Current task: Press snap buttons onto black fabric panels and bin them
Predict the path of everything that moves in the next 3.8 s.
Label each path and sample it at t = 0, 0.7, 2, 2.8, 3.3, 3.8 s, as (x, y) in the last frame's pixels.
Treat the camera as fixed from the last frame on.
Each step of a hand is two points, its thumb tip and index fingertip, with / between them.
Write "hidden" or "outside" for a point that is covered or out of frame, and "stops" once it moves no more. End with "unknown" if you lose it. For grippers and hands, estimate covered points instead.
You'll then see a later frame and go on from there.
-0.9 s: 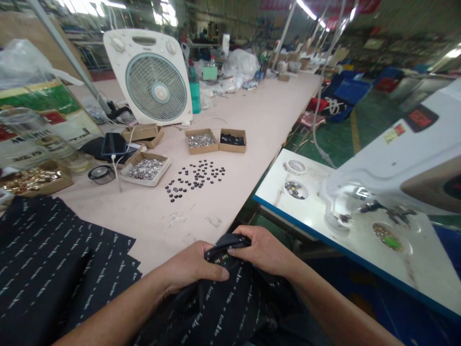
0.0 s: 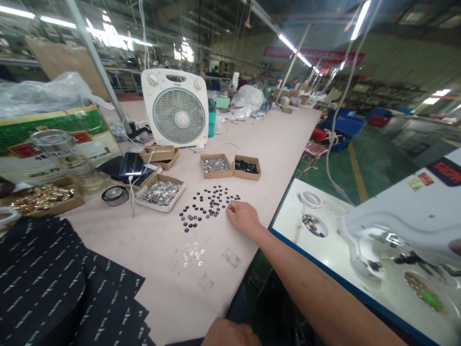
small black snap button: (228, 207) outside outside hidden hidden hidden
right hand: (231, 210)/(228, 213) outside outside outside outside outside

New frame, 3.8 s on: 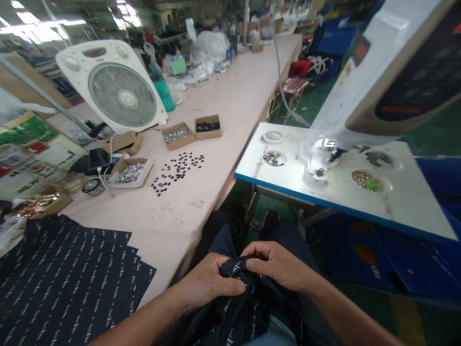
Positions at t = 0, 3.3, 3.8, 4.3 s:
black printed fabric panel: (234, 308) hidden hidden (276, 248)
right hand: (245, 263)/(241, 262) (334, 161)/(342, 162) (339, 160)/(344, 158) (302, 228)/(308, 192)

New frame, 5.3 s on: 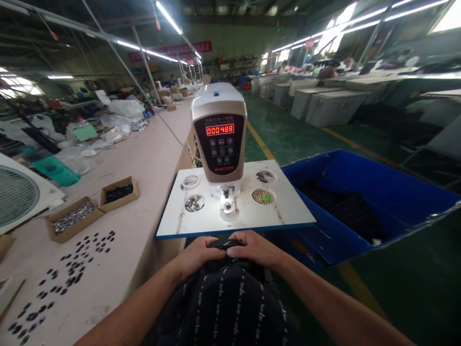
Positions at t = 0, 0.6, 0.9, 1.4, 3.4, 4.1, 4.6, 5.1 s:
black printed fabric panel: (225, 300) (224, 260) (224, 251) (226, 245) hidden hidden hidden hidden
left hand: (227, 255)/(228, 252) (229, 220)/(231, 221) (229, 208)/(230, 210) (227, 202)/(227, 205) (39, 334)/(28, 314) unknown
right hand: (228, 254)/(227, 252) (233, 218)/(230, 221) (230, 205)/(231, 210) (231, 197)/(231, 202) unknown

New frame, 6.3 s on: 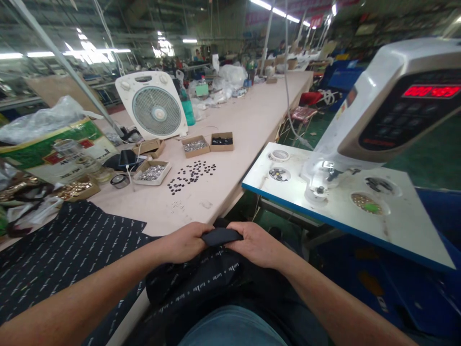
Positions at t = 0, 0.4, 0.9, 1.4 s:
black printed fabric panel: (212, 274) (211, 275) (203, 266) (201, 245)
left hand: (207, 244)/(218, 248) (221, 249)/(223, 249) (213, 259)/(220, 252) (215, 250)/(214, 248)
right hand: (226, 242)/(227, 245) (227, 249)/(227, 247) (223, 239)/(222, 239) (221, 238)/(216, 228)

